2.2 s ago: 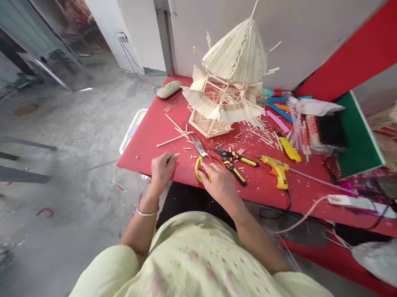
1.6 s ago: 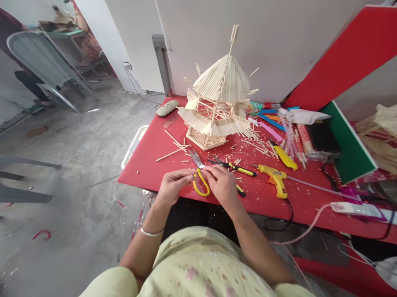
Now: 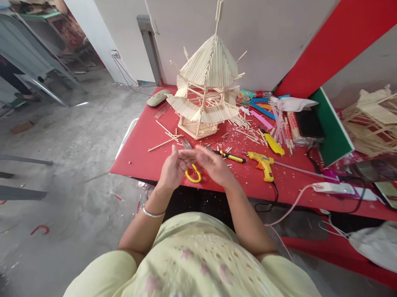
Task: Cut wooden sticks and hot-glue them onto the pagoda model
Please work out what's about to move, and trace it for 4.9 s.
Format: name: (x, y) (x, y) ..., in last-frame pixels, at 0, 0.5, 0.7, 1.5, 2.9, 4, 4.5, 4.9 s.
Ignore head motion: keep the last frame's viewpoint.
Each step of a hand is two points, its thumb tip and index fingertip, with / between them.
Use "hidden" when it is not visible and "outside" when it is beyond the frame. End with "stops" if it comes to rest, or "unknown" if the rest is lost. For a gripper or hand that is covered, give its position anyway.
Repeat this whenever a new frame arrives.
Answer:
wooden stick pagoda model: (206, 89) (206, 89) (206, 89) (206, 89) (206, 89) (207, 95) (212, 95) (213, 95)
short wooden stick piece: hidden (192, 156) (190, 150) hidden hidden hidden hidden (177, 129)
left hand: (172, 144)/(193, 154) (194, 158)/(194, 157) (192, 151)/(192, 151) (175, 150)/(176, 151) (201, 143)/(199, 145) (192, 136)/(190, 137) unknown
right hand: (201, 154)/(195, 149) (202, 166)/(201, 169) (203, 166)/(200, 168) (200, 165)/(197, 166) (217, 130)/(218, 124) (208, 136)/(208, 135) (197, 140)/(198, 131) (197, 148)/(197, 139)

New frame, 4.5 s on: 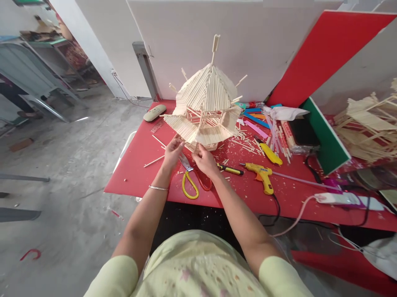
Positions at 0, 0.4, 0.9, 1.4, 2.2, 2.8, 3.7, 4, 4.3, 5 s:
yellow hot glue gun: (262, 175) (262, 175) (257, 171) (245, 157) (222, 133) stops
short wooden stick piece: hidden (172, 145) (183, 148) (179, 145) (182, 142) stops
right hand: (193, 153)/(194, 144) (193, 162)/(193, 153) (253, 179)/(255, 171) unknown

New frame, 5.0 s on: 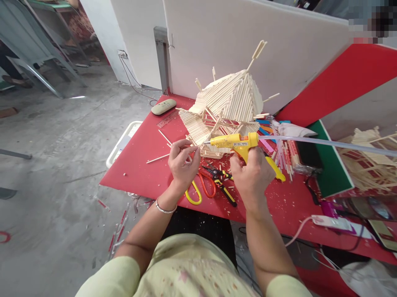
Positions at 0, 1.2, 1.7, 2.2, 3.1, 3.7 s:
yellow hot glue gun: (238, 143) (239, 141) (240, 141) (241, 141) (243, 140) (245, 141)

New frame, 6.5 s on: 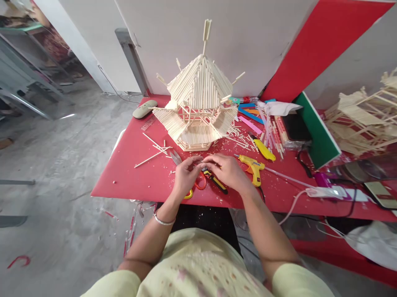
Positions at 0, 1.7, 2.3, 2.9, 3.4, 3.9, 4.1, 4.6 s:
yellow hot glue gun: (253, 167) (253, 167) (250, 166) (271, 161) (212, 128) (203, 126) stops
short wooden stick piece: (202, 162) (166, 137) (160, 151) (166, 142) (166, 140) stops
left hand: (204, 164)/(203, 160) (166, 138)/(166, 139) (158, 153)/(158, 151) (165, 146)/(163, 144) (164, 142)/(164, 140) (168, 140)/(168, 139) stops
right hand: (208, 162)/(203, 161) (187, 157)/(186, 145) (248, 172)/(255, 172) (263, 174)/(265, 169) (210, 141)/(223, 131) (206, 137)/(215, 129) stops

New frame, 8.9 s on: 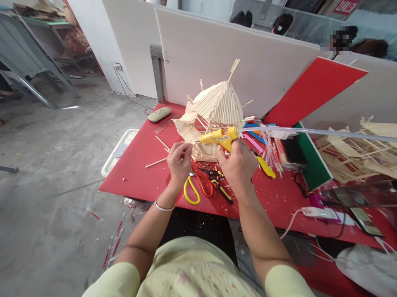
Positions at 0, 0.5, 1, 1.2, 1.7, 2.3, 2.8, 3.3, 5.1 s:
yellow hot glue gun: (222, 138) (222, 138) (222, 138) (222, 138) (223, 138) (226, 140) (246, 155) (262, 186) (266, 191)
short wooden stick piece: (193, 144) (193, 144) (193, 144) (193, 144) (192, 144) (192, 146) (195, 162) (212, 176) hidden
left hand: (191, 147)/(193, 147) (192, 147)/(194, 147) (191, 147)/(193, 147) (192, 147)/(194, 147) (187, 148)/(192, 146) (189, 151)/(191, 147) (193, 161)/(192, 162) (213, 178)/(209, 184) unknown
right hand: (225, 149)/(230, 142) (226, 150)/(229, 142) (225, 150)/(230, 142) (225, 150)/(230, 142) (226, 150)/(230, 142) (224, 149)/(233, 145) (236, 162)/(244, 160) (258, 191)/(259, 196) (231, 170)/(227, 165)

